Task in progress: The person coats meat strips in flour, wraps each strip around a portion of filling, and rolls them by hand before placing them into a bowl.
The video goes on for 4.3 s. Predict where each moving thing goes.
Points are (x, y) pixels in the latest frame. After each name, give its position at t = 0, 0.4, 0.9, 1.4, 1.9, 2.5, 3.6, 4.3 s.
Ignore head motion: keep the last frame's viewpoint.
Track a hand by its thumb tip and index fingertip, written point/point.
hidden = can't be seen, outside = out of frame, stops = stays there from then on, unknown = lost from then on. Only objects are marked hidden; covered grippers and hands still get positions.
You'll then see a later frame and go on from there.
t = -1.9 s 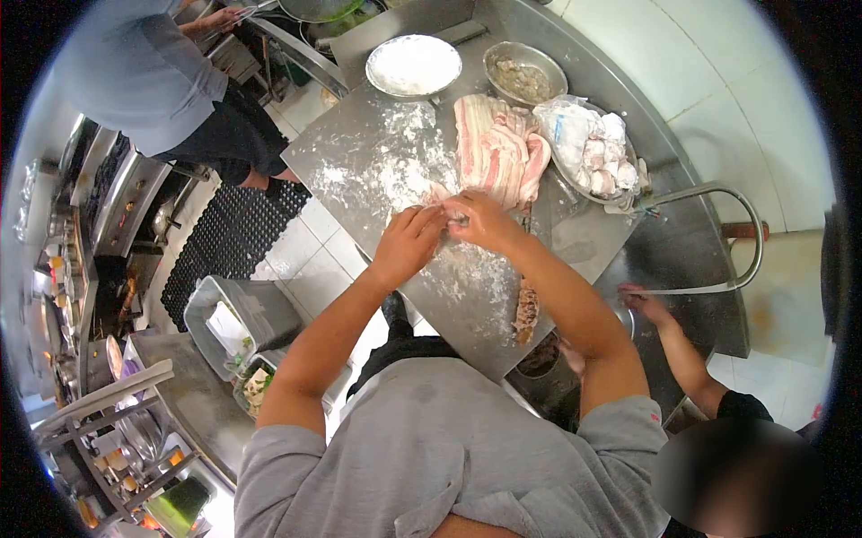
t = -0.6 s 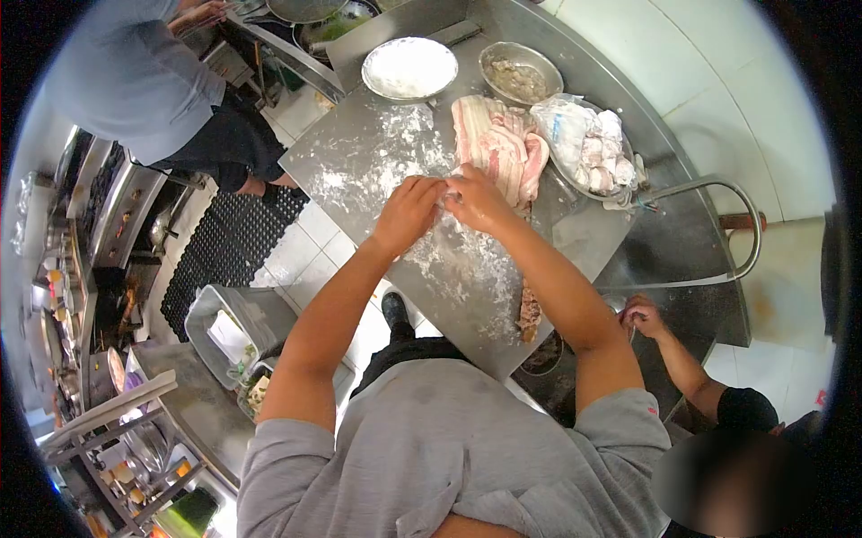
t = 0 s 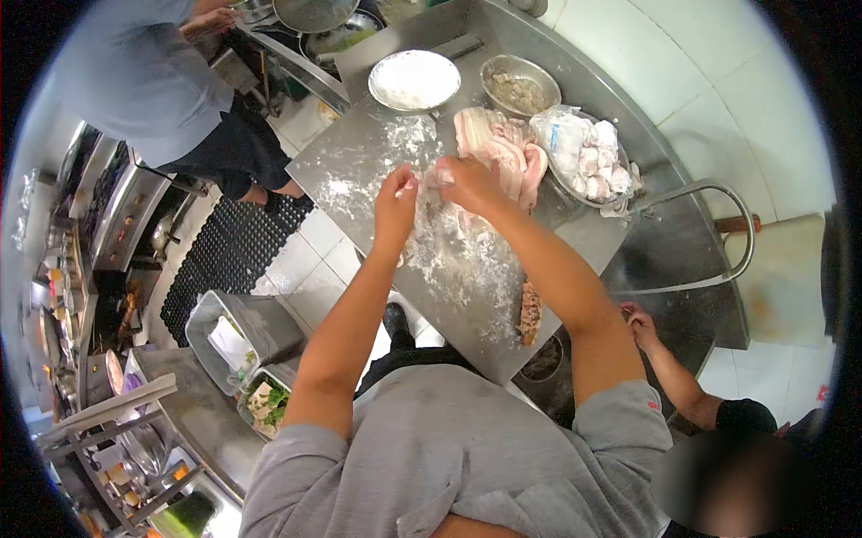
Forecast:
stuffed meat roll: (431, 179) (422, 205) (417, 213) (400, 80) (406, 88) (398, 88) (424, 80) (404, 89)
left hand: (416, 182)/(411, 171) (399, 190)/(426, 188) (388, 193)/(424, 195) (404, 82)/(386, 62) (350, 168)/(344, 140) (363, 186)/(359, 165) stops
right hand: (447, 192)/(447, 166) (433, 204)/(431, 191) (413, 234)/(409, 205) (455, 108)/(451, 102) (431, 96)/(429, 81) (392, 99)/(392, 83) (419, 82)/(420, 67) (402, 101)/(399, 89)

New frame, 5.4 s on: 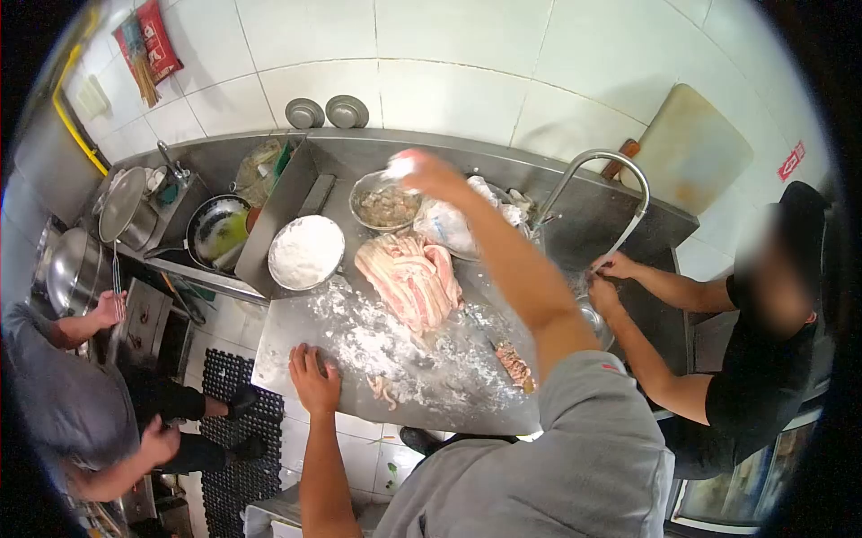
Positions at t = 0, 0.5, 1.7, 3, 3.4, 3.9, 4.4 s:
stuffed meat roll: (400, 167) (501, 198) hidden hidden hidden hidden hidden
short pork belly strip: hidden hidden (375, 270) (277, 405) (304, 399) (400, 368) (407, 371)
left hand: (327, 365)/(315, 351) (326, 364)/(314, 350) (325, 336)/(308, 320) (261, 406)/(255, 401) (293, 367)/(286, 361) (383, 341)/(382, 340) (378, 340)/(376, 330)
right hand: (397, 184)/(393, 158) (493, 184)/(498, 177) (384, 232)/(383, 216) (307, 262)/(298, 256) (411, 353)/(395, 353) (408, 354)/(399, 342) (424, 373)/(422, 362)

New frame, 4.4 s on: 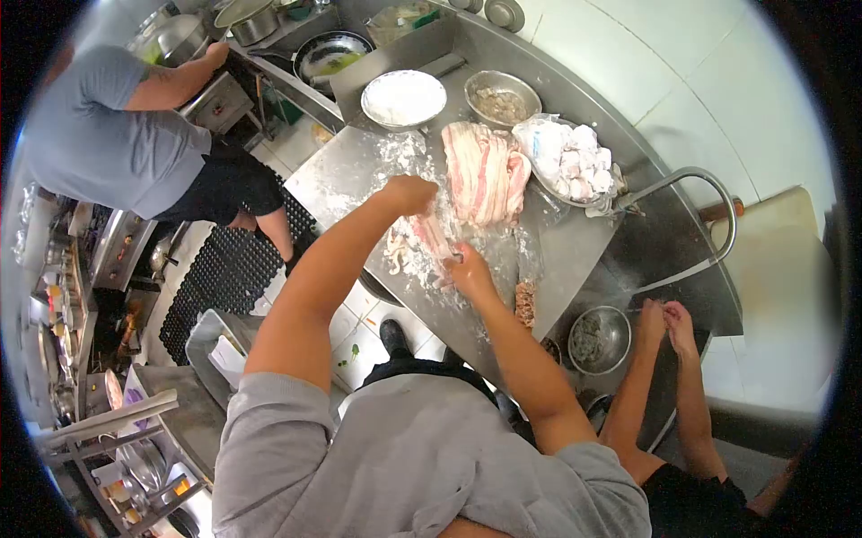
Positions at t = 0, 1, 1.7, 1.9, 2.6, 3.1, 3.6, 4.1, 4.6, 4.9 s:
long pork belly strip: hidden (514, 190) (515, 196) (516, 192) (503, 166) (489, 139) (471, 109) (468, 132) (402, 175) (274, 216)
left hand: (422, 208)/(425, 198) (509, 195)/(514, 181) (510, 184)/(510, 175) (509, 181)/(508, 175) (492, 150)/(492, 156) (476, 136)/(476, 137) (448, 68)/(449, 64) (459, 128)/(471, 124) (359, 199)/(366, 199) (270, 204)/(277, 217)
right hand: (443, 260)/(447, 251) (521, 190)/(520, 186) (521, 194)/(517, 187) (521, 194)/(518, 187) (521, 188)/(529, 179) (500, 167)/(495, 155) (495, 136)/(494, 131) (473, 127)/(475, 140) (430, 137)/(432, 140) (410, 112)/(405, 107)

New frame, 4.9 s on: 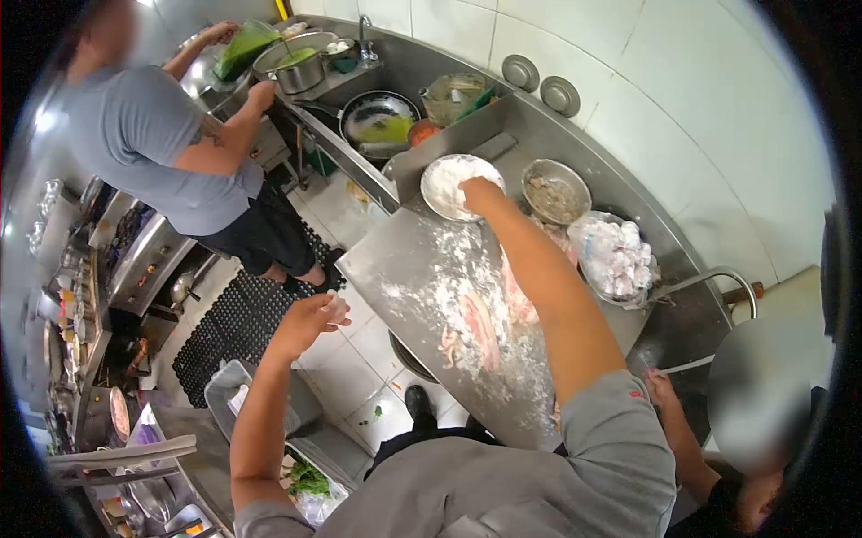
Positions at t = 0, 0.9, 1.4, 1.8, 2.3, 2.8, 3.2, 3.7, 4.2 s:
long pork belly strip: (337, 312) (393, 323) (486, 332) (489, 343) stops
left hand: (334, 301)/(339, 313) (377, 316)/(375, 306) (486, 304)/(488, 302) (477, 311)/(479, 308) (478, 308)/(477, 298) (478, 309)/(477, 304) (467, 295)/(469, 289) (426, 307)/(429, 288) (432, 310)/(432, 292)
right hand: (467, 201)/(461, 193) (475, 290)/(465, 270) (504, 354)/(501, 338) (511, 372)/(505, 368) (501, 384)/(502, 373) (502, 393)/(504, 382) (510, 403)/(518, 386) (489, 351)/(491, 339) (567, 195)/(567, 191)

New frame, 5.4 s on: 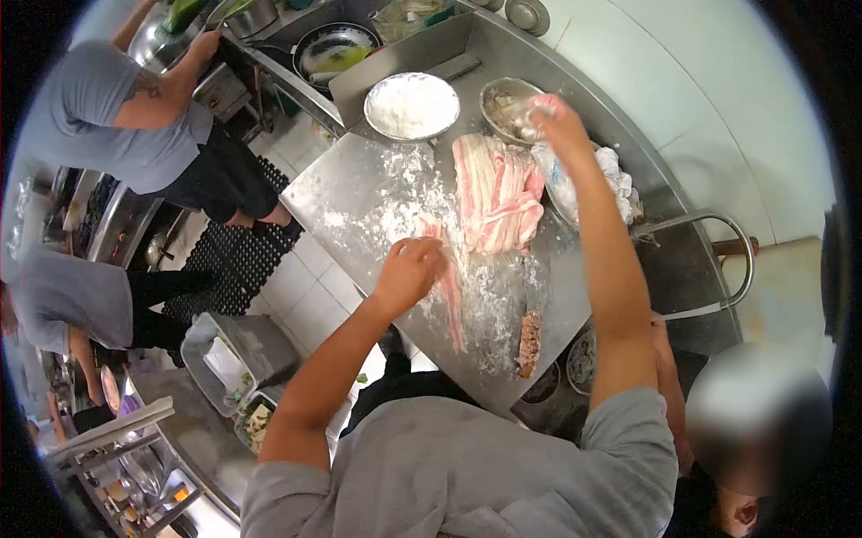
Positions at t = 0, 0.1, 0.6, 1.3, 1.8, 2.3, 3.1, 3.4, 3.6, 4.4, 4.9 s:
portion of filling: (531, 117) (512, 156) (449, 283) (453, 288) (453, 288) (453, 288) (453, 288) (453, 288) (453, 288) (455, 288) hidden
left hand: (432, 270)/(439, 261) (422, 270)/(429, 258) (437, 304)/(443, 290) (397, 290)/(401, 280) (443, 307)/(450, 295) (377, 261)/(382, 241) (370, 244)/(373, 221) (370, 244)/(374, 222) (370, 244)/(372, 224) (437, 303)/(444, 288) (442, 302)/(448, 289)
right hand: (528, 112)/(526, 105) (509, 155)/(506, 147) (456, 285)/(459, 274) (467, 331)/(463, 317) (468, 355)/(466, 342) (471, 236)/(470, 224) (449, 198)/(439, 190) (440, 224)/(433, 213) (436, 223)/(430, 210) (470, 356)/(458, 338) (471, 342)/(470, 323)

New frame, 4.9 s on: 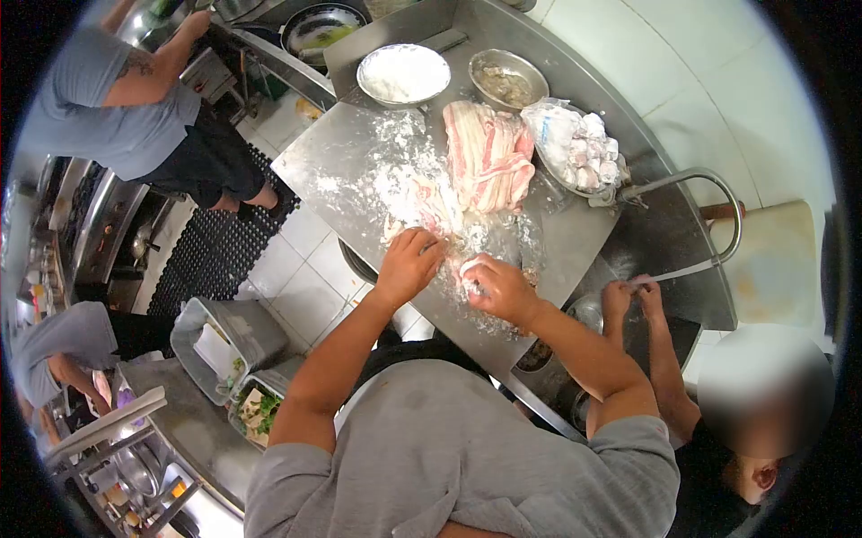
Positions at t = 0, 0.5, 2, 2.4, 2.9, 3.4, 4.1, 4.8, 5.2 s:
long pork belly strip: (447, 242) (439, 223) (439, 235) (439, 235) (443, 228) (451, 234) stops
small meat scrap: hidden hidden (388, 206) (386, 177) (365, 204) stops
left hand: (439, 259)/(445, 245) (437, 260)/(441, 238) (367, 233)/(356, 214) (380, 196)/(381, 192) (439, 260)/(443, 242) (443, 247)/(445, 235) (442, 237)/(441, 228) (435, 245)/(436, 231) (439, 256)/(445, 233)
right hand: (471, 297)/(469, 276) (441, 202)/(439, 187) (391, 194)/(384, 183) (407, 175)/(401, 160) (470, 267)/(468, 245) (461, 269)/(454, 253) (453, 263)/(451, 251) (455, 237)/(448, 227) (449, 219)/(444, 213)

